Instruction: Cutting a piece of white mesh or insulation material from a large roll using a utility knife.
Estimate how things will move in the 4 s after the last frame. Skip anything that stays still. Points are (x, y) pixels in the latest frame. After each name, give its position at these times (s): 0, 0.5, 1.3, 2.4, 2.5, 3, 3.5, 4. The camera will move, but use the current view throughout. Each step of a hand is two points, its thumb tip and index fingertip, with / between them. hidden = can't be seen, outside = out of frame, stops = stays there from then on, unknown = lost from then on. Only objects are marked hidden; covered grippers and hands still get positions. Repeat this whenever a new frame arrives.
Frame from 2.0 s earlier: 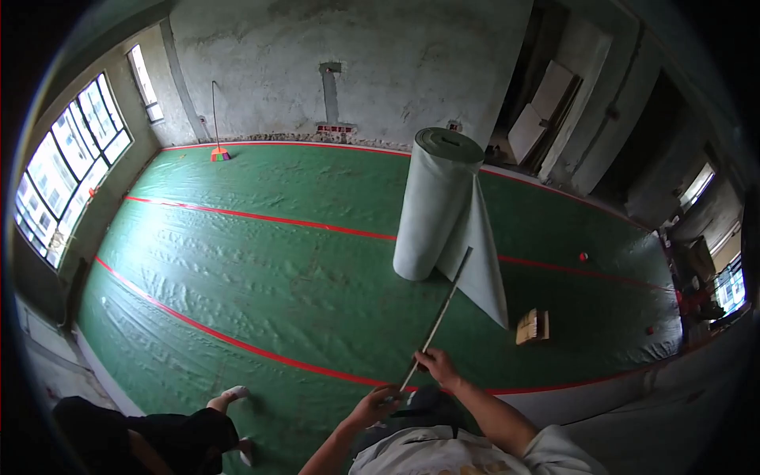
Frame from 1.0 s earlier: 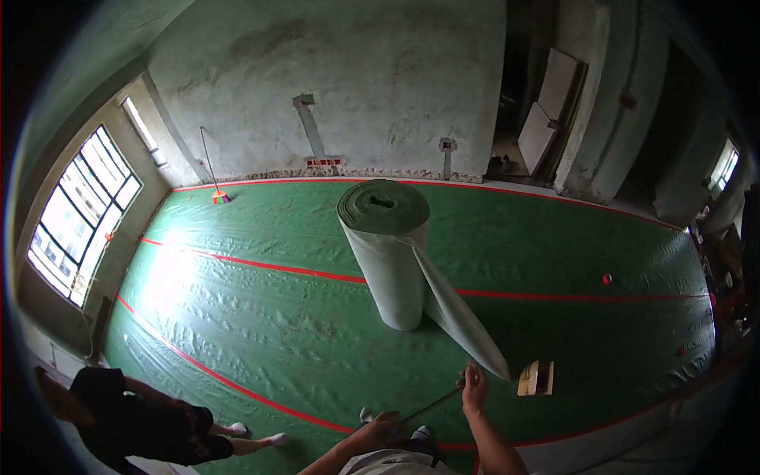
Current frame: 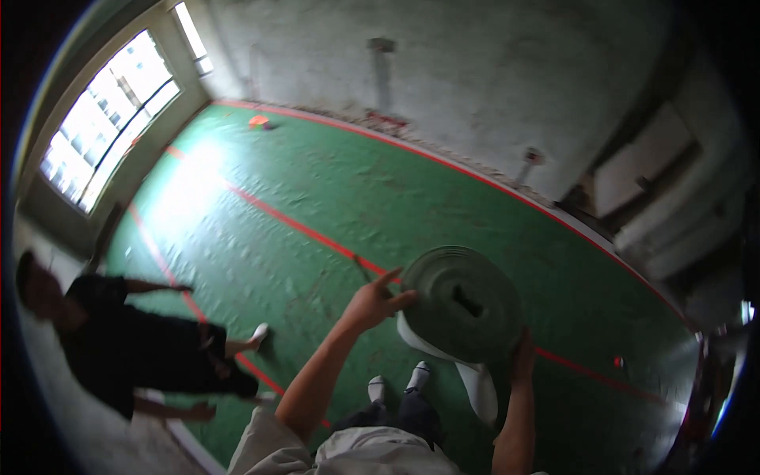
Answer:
blue tape measure: hidden hidden (281, 401) (283, 355) (274, 359) hidden hidden hidden
roll of green and white sheeting: (457, 311) (360, 356) (374, 383) (363, 293) (349, 296) (352, 282) (392, 350) (396, 312)
left hand: (410, 294)/(397, 271) (272, 351)/(285, 352) (294, 419)/(304, 394) (272, 341)/(276, 341) (270, 347)/(274, 348) (327, 392)/(327, 394) (367, 356)/(370, 346) (393, 416)/(386, 414)
right hand: (518, 329)/(508, 322) (422, 361)/(426, 354) (411, 383)/(398, 375) (341, 331)/(342, 334) (332, 336)/(333, 339) (432, 415)/(432, 420) (469, 407)/(478, 409) (387, 430)/(388, 422)

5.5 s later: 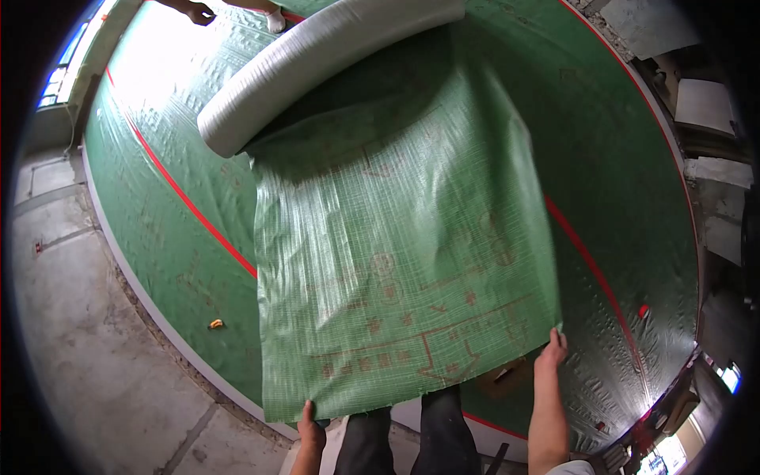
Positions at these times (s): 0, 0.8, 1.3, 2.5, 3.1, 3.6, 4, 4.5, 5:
blue tape measure: (321, 423) (361, 414) (385, 416) (364, 289) (497, 285) (514, 285) (527, 285) stops
roll of green and white sheeting: (386, 202) (412, 216) (427, 239) (404, 224) (404, 224) (420, 227) (425, 202) stops
small cardboard box: (508, 378) (508, 378) (508, 378) (508, 378) (508, 378) (508, 378) (508, 378) (511, 361) (539, 356)
left hand: (303, 402)/(307, 395) (345, 396)/(351, 391) (362, 402)/(369, 396) (366, 282)/(357, 276) (425, 285)/(413, 265) (416, 271)/(408, 250) (399, 281)/(386, 262) (417, 344)/(416, 328) (419, 343)/(418, 338)
right hand: (550, 325)/(547, 326) (585, 287)/(588, 282) (598, 281)/(600, 278) (467, 238)/(465, 216) (490, 293)/(492, 276) (457, 251)/(455, 228) (514, 302)/(522, 295) (488, 374)/(493, 383) (532, 370)/(532, 377)

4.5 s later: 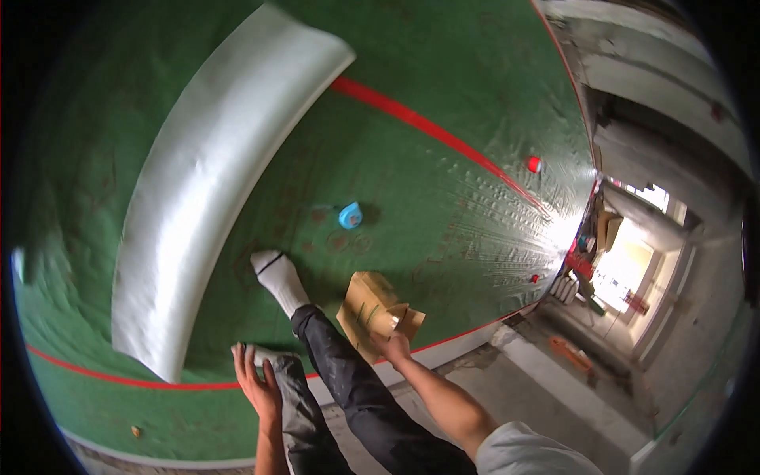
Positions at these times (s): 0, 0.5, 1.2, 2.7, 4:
small cardboard box: (378, 315) (390, 293) (444, 200) (466, 209) (466, 209)
left hand: (256, 367)/(242, 352) (254, 371)/(251, 362) (257, 401)/(253, 395) (281, 443)/(275, 430) outside
right hand: (362, 335)/(375, 336) (409, 307)/(416, 312) (447, 218)/(445, 221) (445, 328)/(439, 318) (94, 447)/(94, 439)

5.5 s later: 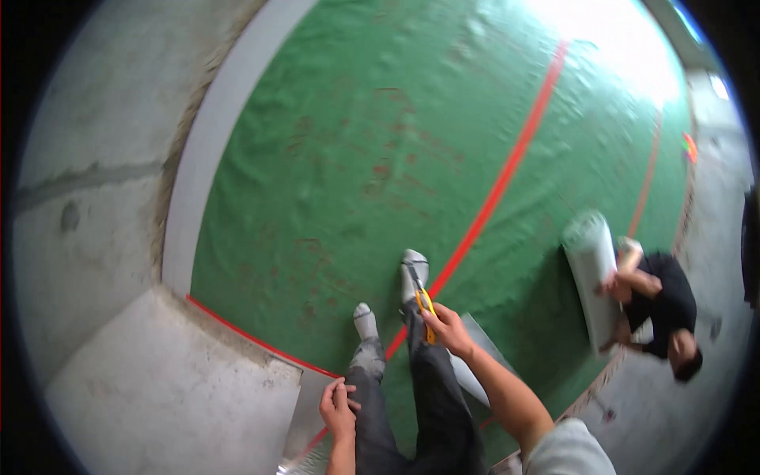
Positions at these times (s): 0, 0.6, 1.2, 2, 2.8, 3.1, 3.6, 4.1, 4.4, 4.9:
yellow utility knife: (425, 308) (452, 449) (457, 450) (454, 416) (459, 412) (478, 417) stops
left hand: (338, 387)/(343, 382) (341, 370)/(341, 369) (396, 391)/(391, 383) (457, 367)/(465, 351) (475, 343)/(486, 332) (480, 352)/(492, 342) (460, 369)/(473, 360) (458, 407)/(461, 404) (464, 409)/(464, 404) (467, 409)/(469, 407)
right hand: (420, 316)/(418, 319) (441, 452)/(443, 451) (446, 450)/(442, 452) (448, 413)/(447, 418) (455, 409)/(456, 412) (472, 412)/(471, 414) (472, 390)/(484, 386) (438, 410)/(450, 411) (454, 413)/(469, 407) (467, 410)/(464, 402)

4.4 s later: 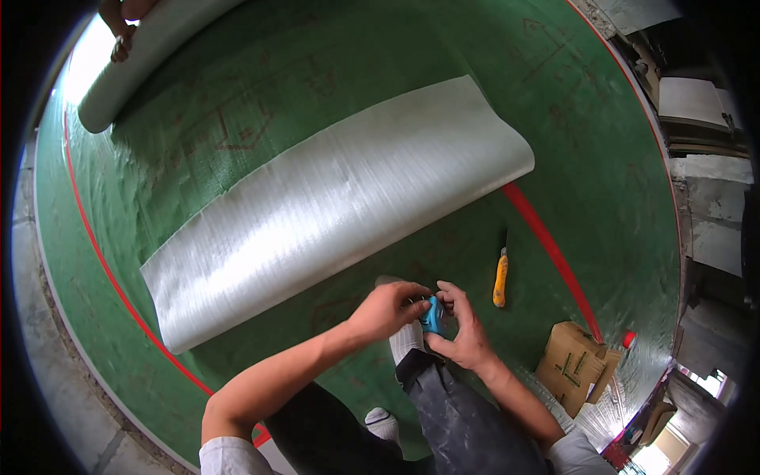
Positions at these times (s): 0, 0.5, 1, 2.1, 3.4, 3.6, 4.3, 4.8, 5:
blue tape measure: (433, 315) (428, 315) (423, 309) (436, 303) (443, 311) (439, 312) (471, 368) (479, 373) (468, 380)
left hand: (426, 307)/(425, 294) (412, 307)/(416, 295) (401, 305)/(384, 297) (362, 176)/(346, 144) (385, 209)/(366, 166) (382, 209)/(362, 165) (386, 212)/(365, 169) (387, 213)/(367, 169) (381, 216)/(361, 172)
right hand: (427, 337)/(440, 283) (441, 297)/(408, 295) (417, 328)/(415, 286) (430, 279)/(431, 296) (437, 291)/(438, 304) (435, 290)/(435, 304) (472, 352)/(474, 342) (468, 364)/(482, 352) (440, 285)/(445, 255)

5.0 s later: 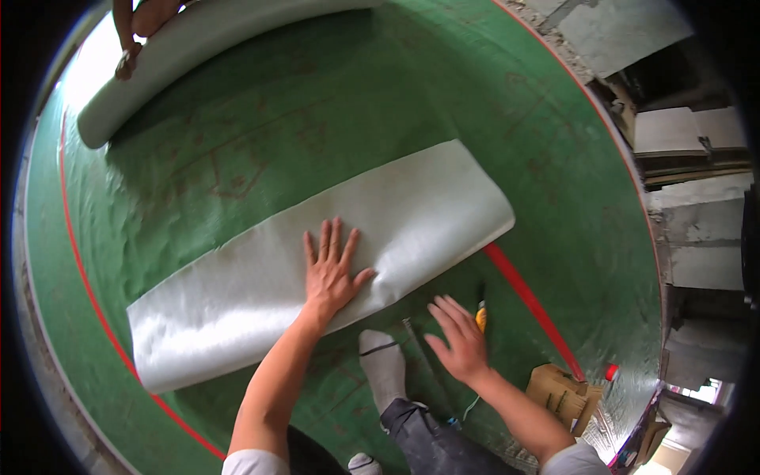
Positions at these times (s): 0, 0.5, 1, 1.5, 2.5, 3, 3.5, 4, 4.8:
roll of green and white sheeting: (327, 255) (336, 252) (335, 257) (332, 258) (304, 263) (291, 271) (289, 269) (305, 269) (333, 257)
right hand: (430, 338)/(435, 310) (399, 274)/(404, 243) (408, 279)/(418, 248) (452, 262)/(474, 240) (384, 253)/(385, 226) (391, 249)/(390, 221) (390, 248)/(390, 220) (385, 256)/(385, 227) (359, 300)/(359, 259)

